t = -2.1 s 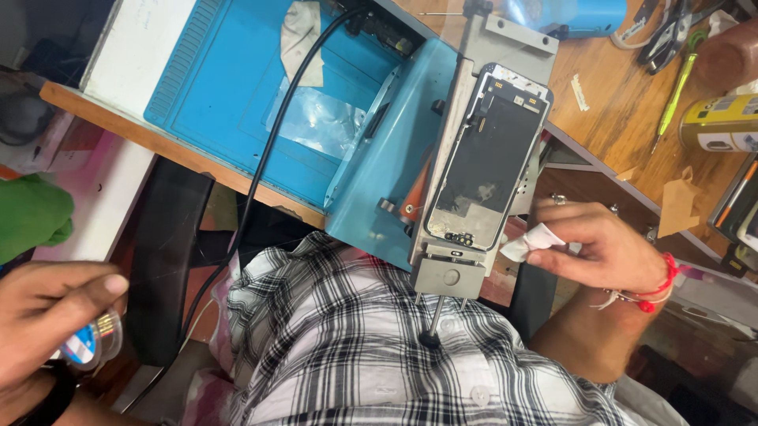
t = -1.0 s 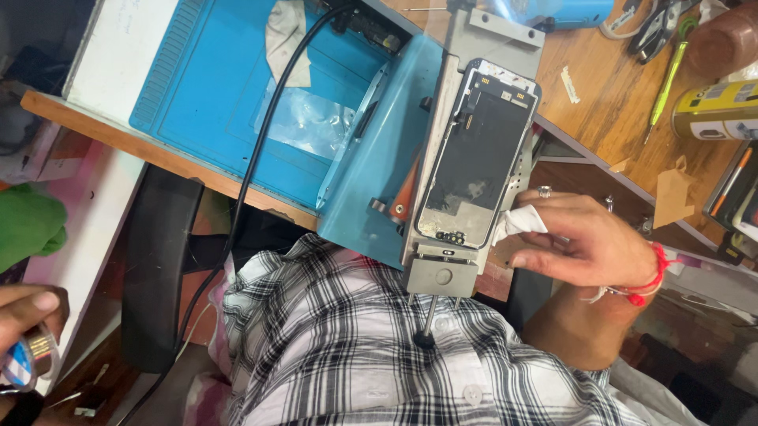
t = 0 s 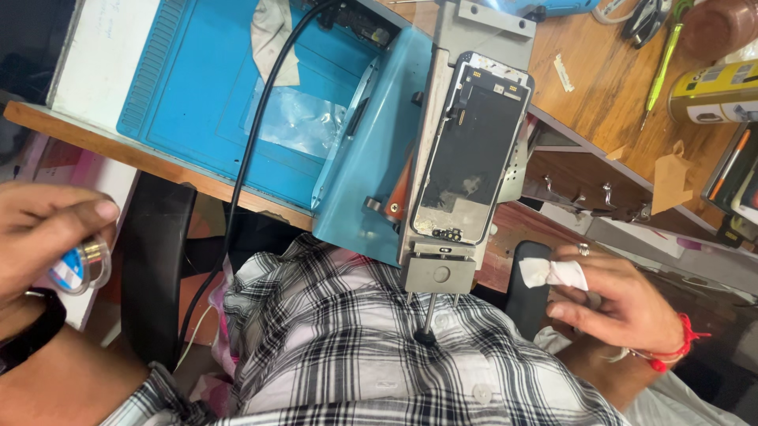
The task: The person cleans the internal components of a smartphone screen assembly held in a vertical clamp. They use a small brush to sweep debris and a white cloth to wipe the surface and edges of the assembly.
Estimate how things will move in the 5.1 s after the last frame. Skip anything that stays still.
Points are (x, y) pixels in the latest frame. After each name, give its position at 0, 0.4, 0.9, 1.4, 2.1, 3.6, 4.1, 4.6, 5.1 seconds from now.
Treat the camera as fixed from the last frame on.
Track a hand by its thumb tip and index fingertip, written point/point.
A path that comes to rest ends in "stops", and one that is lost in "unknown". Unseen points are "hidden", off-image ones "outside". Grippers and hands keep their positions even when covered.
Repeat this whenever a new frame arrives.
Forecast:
clear wire spool with blue label: (80, 266) (111, 226) (175, 190) (256, 202) (314, 233) (254, 258) (223, 281) (185, 312) (152, 343)
small white cloth: (552, 273) (566, 303) (569, 342) (580, 378) (593, 384) (580, 311) (574, 294) (565, 285) (556, 275)
left hand: (106, 211)/(102, 238) (153, 171)/(135, 201) (220, 148)/(205, 175) (302, 166)/(277, 197) (363, 194)/(332, 209) (294, 209)/(275, 238) (259, 235)/(238, 268) (217, 260)/(201, 293) (186, 289)/(176, 312)
right hand: (555, 314)/(552, 282) (572, 343)/(563, 315) (568, 375)/(554, 340) (584, 398)/(574, 390) (593, 397)/(584, 396) (582, 326)/(577, 323) (578, 311)/(569, 303) (568, 303)/(557, 294) (561, 293)/(551, 283)

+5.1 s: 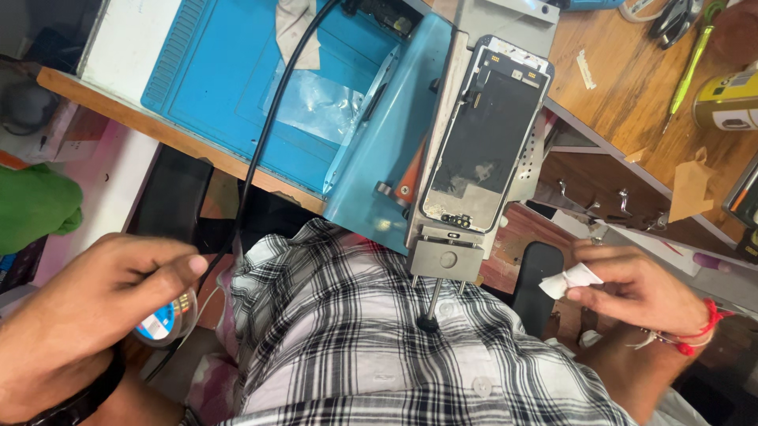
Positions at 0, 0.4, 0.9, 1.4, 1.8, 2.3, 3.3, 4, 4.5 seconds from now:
clear wire spool with blue label: (165, 319) (137, 339) (87, 348) (95, 312) (146, 295) (216, 302) (92, 343) (129, 294) (144, 279)
small white cloth: (570, 280) (560, 267) (539, 255) (540, 281) (552, 310) (574, 337) (539, 286) (569, 298) (534, 310)
left hand: (200, 270)/(189, 291) (161, 290)/(144, 314) (114, 294)/(103, 321) (120, 259)/(110, 285) (178, 250)/(164, 276) (256, 258)/(235, 286) (124, 288)/(110, 314) (163, 242)/(142, 271) (171, 229)/(154, 259)
right hand: (575, 299)/(564, 289) (567, 288)/(559, 279) (545, 276)/(537, 263) (545, 304)/(537, 289) (555, 334)/(547, 319) (575, 360)/(565, 346) (544, 309)/(533, 290) (553, 307)/(556, 290) (522, 322)/(522, 318)

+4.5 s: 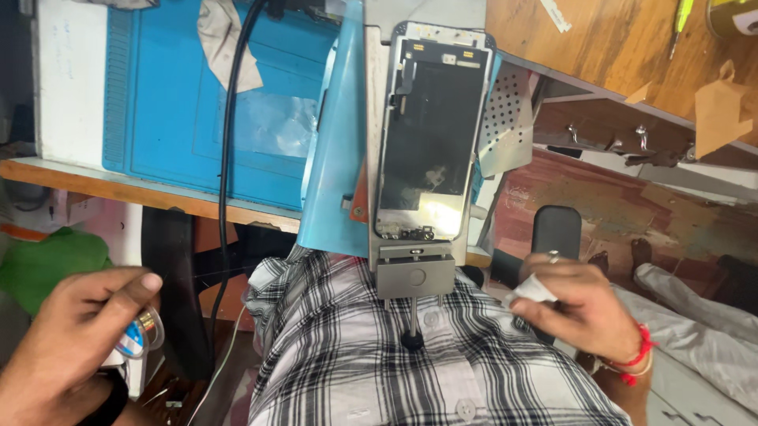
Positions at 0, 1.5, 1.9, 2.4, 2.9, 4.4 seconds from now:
clear wire spool with blue label: (140, 334) (180, 255) (182, 260) (155, 339) (170, 348) (154, 355)
small white cloth: (529, 292) (486, 245) (509, 248) (539, 256) (546, 278) (525, 283)
left hand: (153, 282)/(147, 312) (188, 206)/(186, 228) (194, 210)/(186, 231) (164, 288)/(154, 311) (187, 299)/(167, 326) (173, 306)/(156, 339)
right hand: (517, 308)/(519, 303) (465, 269)/(477, 248) (499, 253)/(498, 243) (526, 262)/(528, 257) (534, 288)/(535, 281) (511, 298)/(508, 285)

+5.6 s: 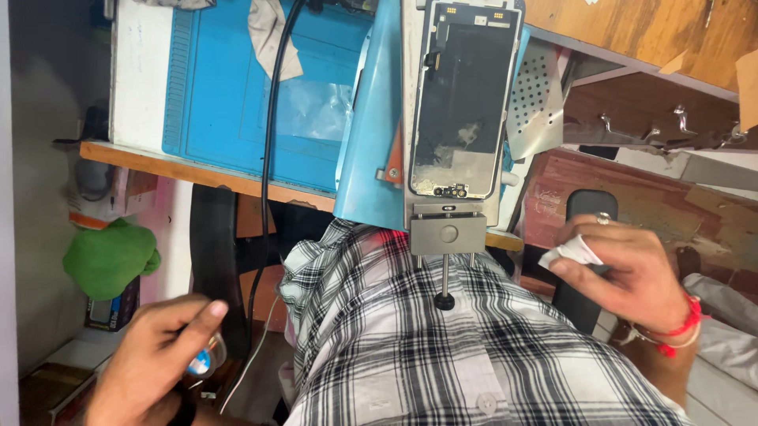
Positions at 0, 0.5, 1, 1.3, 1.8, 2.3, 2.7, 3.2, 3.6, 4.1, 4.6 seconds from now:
clear wire spool with blue label: (206, 357) (231, 339) (243, 322) (221, 340) (222, 339) (230, 336) (250, 319) (252, 318) (231, 335) (223, 344) (222, 344)
small white cloth: (571, 253) (594, 273) (611, 275) (592, 264) (592, 264) (605, 268) (630, 286) (631, 292) (611, 276) (608, 271) (601, 265)
left hand: (220, 310)/(203, 343) (244, 292)/(233, 322) (256, 279)/(249, 312) (239, 288)/(231, 319) (240, 285)/(229, 323) (248, 282)/(240, 321) (269, 269)/(259, 310) (268, 268)/(258, 308) (250, 277)/(238, 321) (242, 283)/(233, 325) (244, 285)/(233, 325)
right hand: (560, 267)/(565, 263) (583, 287)/(584, 283) (594, 287)/(596, 283) (584, 279)/(587, 276) (585, 280)/(590, 278) (599, 286)/(599, 282) (613, 298)/(616, 295) (614, 306)/(617, 300) (608, 296)/(608, 289) (608, 293)/(609, 287) (605, 287)/(604, 281)

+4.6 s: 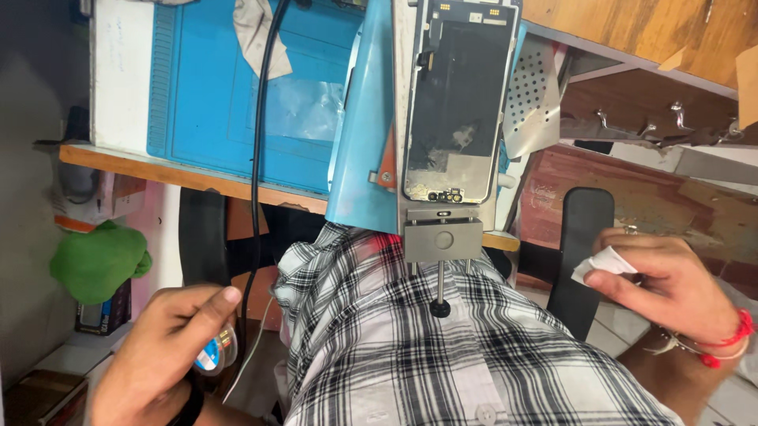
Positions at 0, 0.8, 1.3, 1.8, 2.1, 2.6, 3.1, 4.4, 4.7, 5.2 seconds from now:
clear wire spool with blue label: (214, 351) (259, 312) (248, 321) (232, 322) (232, 323) (240, 312) (250, 308) (219, 334) (254, 307) (266, 295)
small white cloth: (603, 264) (648, 294) (636, 291) (622, 287) (613, 284) (616, 294) (624, 313) (570, 296) (599, 315) (606, 312)
left hand: (236, 290)/(226, 331) (282, 258)/(263, 302) (270, 262)/(251, 306) (254, 262)/(245, 306) (251, 266)/(239, 308) (258, 258)/(244, 296) (270, 253)/(255, 291) (242, 274)/(233, 316) (274, 250)/(264, 291) (286, 243)/(270, 286)
right hand: (606, 287)/(605, 280) (631, 308)/(637, 306) (626, 307)/(620, 303) (613, 305)/(616, 304) (608, 302)/(599, 296) (611, 313)/(599, 305) (610, 338)/(609, 332) (569, 316)/(572, 314) (586, 339)/(585, 337) (596, 331)/(594, 332)

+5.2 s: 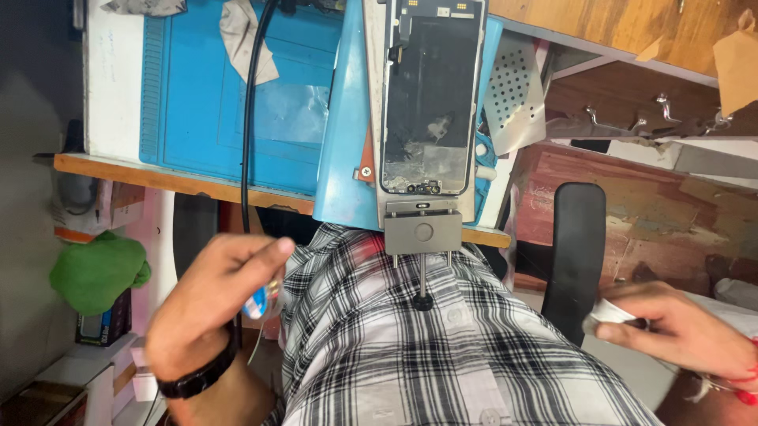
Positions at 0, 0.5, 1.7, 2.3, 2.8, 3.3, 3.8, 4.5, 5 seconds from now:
clear wire spool with blue label: (262, 299) (269, 300) (257, 304) (245, 308) (208, 314) (195, 312) (189, 311) (180, 309) (178, 310)
small white cloth: (608, 315) (598, 327) (574, 321) (570, 313) (571, 284) (615, 283) (616, 231) (548, 343) (518, 345)
left hand: (281, 249)/(266, 290) (283, 248)/(265, 288) (273, 249)/(258, 292) (266, 259)/(256, 300) (214, 260)/(213, 297) (203, 257)/(195, 295) (193, 257)/(192, 293) (189, 254)/(183, 289) (185, 255)/(182, 290)
right hand: (597, 334)/(597, 335) (587, 348)/(580, 350) (570, 343)/(581, 341) (568, 335)/(580, 332) (566, 302)/(565, 297) (628, 301)/(600, 293) (642, 234)/(601, 251) (524, 354)/(555, 348) (493, 352)/(515, 335)

